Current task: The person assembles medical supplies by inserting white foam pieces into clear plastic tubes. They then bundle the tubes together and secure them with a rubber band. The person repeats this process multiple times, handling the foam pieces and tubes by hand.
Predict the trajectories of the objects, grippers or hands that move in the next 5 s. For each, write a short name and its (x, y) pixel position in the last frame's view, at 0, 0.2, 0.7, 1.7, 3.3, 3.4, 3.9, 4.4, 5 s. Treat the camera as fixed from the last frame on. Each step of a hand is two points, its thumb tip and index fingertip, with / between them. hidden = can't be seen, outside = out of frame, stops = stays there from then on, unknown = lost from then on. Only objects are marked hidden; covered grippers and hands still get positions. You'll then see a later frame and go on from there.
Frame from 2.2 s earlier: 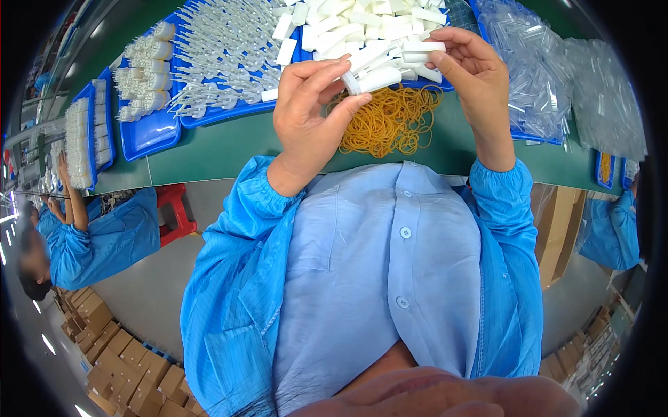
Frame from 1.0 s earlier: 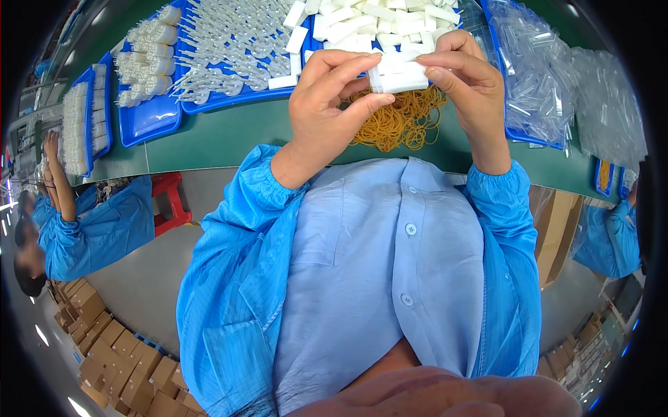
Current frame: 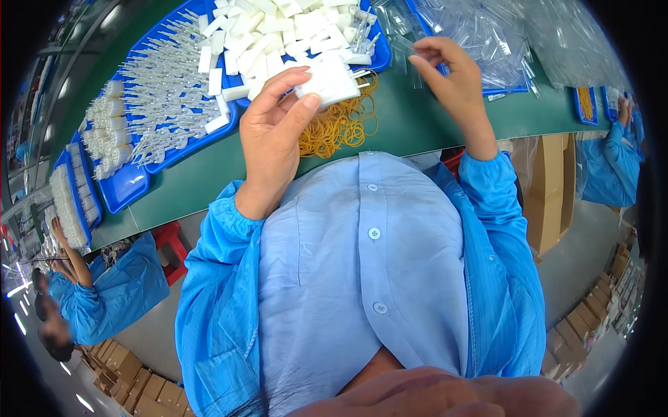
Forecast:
pronged plastic holder with white foam pieces: (328, 83) (356, 84) (404, 87) (403, 81) (376, 75) (377, 75) (375, 73) (371, 73) (376, 75)
clear plastic tube: (415, 68) (429, 71) (472, 82) (471, 85) (423, 91) (422, 90) (426, 95) (423, 90) (405, 63)
left hand: (312, 101)/(307, 75) (344, 107)/(339, 76) (386, 106)/(386, 76) (389, 100)/(384, 67) (387, 96)/(382, 77) (390, 98)/(387, 78) (390, 105)/(392, 91) (384, 101)/(382, 88) (380, 88)/(367, 72)
right hand: (417, 61)/(418, 49) (452, 78)/(439, 59) (483, 97)/(475, 70) (491, 93)/(478, 72) (439, 99)/(431, 75) (438, 97)/(429, 74) (444, 103)/(434, 86) (441, 96)/(429, 76) (429, 58)/(406, 47)

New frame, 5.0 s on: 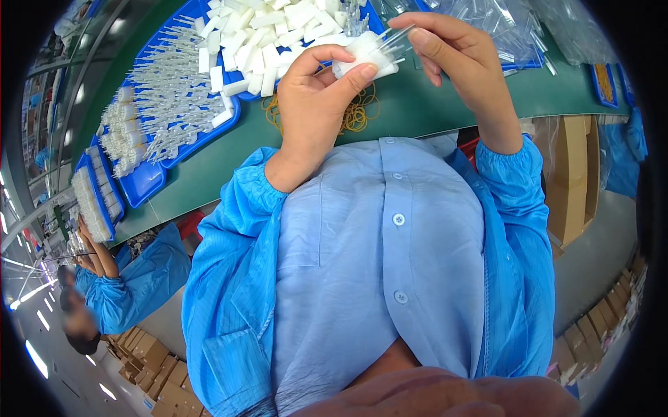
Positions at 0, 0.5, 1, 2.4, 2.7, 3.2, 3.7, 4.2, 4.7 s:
pronged plastic holder with white foam pieces: (364, 57) (361, 55) (363, 61) (350, 47) (355, 49) (363, 57) stops
clear plastic tube: (392, 42) (369, 23) (371, 36) (364, 54) (373, 57) (385, 72) (385, 74) hidden hidden
clear plastic tube: hidden hidden hidden hidden hidden (436, 38) (434, 46) (426, 51) (418, 54)
left hand: (369, 70)/(355, 55) (358, 68)/(346, 65) (352, 66)/(350, 69) (346, 63)/(322, 34) (351, 63)/(332, 35) (357, 77)/(337, 43) (362, 81)/(345, 49) (360, 77)/(345, 44) (366, 86)/(349, 51)
right hand: (416, 34)/(393, 25) (369, 77)/outside (365, 83)/outside (456, 2)/outside outside (463, 30)/(442, 8) (460, 52)/(441, 29) (456, 47)/(440, 31) (437, 51)/(427, 36)

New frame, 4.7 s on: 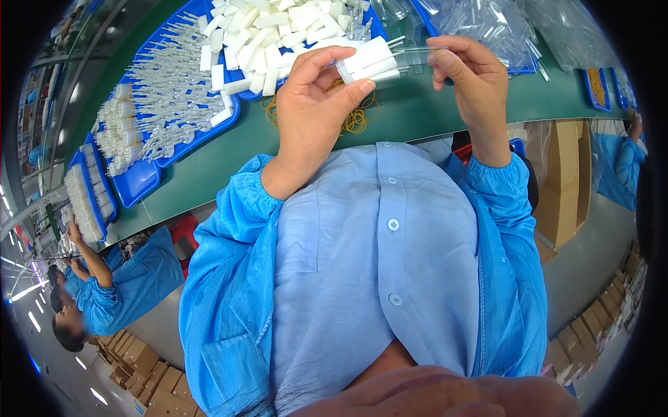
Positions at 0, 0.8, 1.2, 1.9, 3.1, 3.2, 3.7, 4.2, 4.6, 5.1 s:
pronged plastic holder with white foam pieces: (368, 63) (365, 64) (360, 64) (363, 65) (367, 63) (365, 62) (339, 51) (344, 55) (342, 51) (346, 55)
clear plastic tube: (420, 57) (407, 67) (403, 71) (387, 46) (373, 55) (371, 55) (354, 46) (362, 56) hidden hidden
left hand: (369, 87)/(354, 53) (376, 84)/(371, 67) (374, 83)/(369, 67) (364, 76)/(347, 67) (345, 75)/(350, 65) (341, 73)/(348, 64) (342, 70)/(321, 57) (351, 74)/(336, 54) (347, 69)/(332, 50) (348, 75)/(331, 49)
right hand: (438, 56)/(429, 41) (428, 64)/(421, 49) (429, 71)/(421, 57) (409, 38)/(393, 27) (363, 84)/(382, 24) (361, 82)/(377, 32) (447, 21)/(451, 6) (421, 9)/(433, 2) (423, 11)/(429, 3) (445, 21)/(427, 8)

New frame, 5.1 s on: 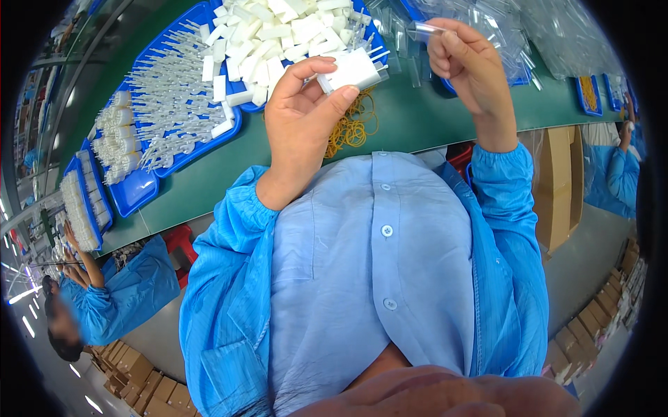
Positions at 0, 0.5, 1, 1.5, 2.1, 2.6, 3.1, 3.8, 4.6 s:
pronged plastic holder with white foam pieces: (350, 72) (371, 77) (375, 79) (370, 81) (360, 82) (354, 83) (358, 88) (364, 89) (357, 82)
clear plastic tube: (428, 30) (435, 60) (428, 59) (417, 68) (401, 76) (399, 78) (383, 76) (384, 78) (365, 49)
left hand: (351, 92)/(335, 66) (361, 93)/(355, 61) (370, 101)/(360, 65) (371, 104)/(370, 69) (372, 94)/(367, 76) (370, 95)/(359, 81) (367, 94)/(345, 73) (372, 96)/(350, 76) (357, 85)/(339, 80)
right hand: (445, 38)/(427, 25) (460, 57)/(437, 48) (451, 59)/(433, 45) (439, 70)/(422, 55) (422, 78)/(408, 57) (419, 78)/(404, 60) (416, 69)/(395, 52) (423, 66)/(402, 50) (377, 87)/(387, 7)

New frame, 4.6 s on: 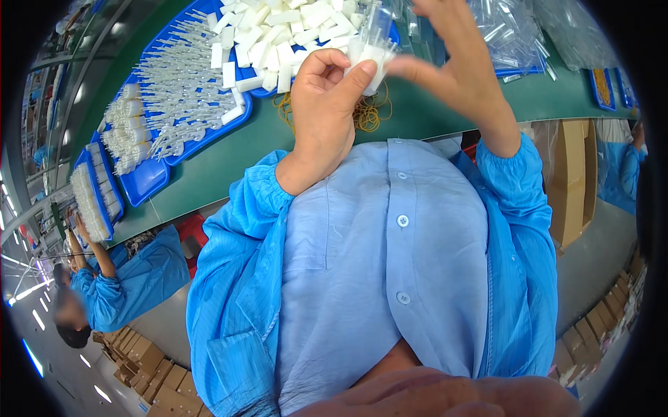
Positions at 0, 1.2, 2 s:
pronged plastic holder with white foam pieces: (368, 65) (358, 64) (362, 47)
clear plastic tube: (376, 31) (358, 56) (367, 40)
left hand: (369, 68)/(350, 62) (339, 60)/(341, 58) (342, 52)/(348, 53)
right hand: (389, 68)/outside (364, 84)/(363, 32) (413, 48)/(417, 7)

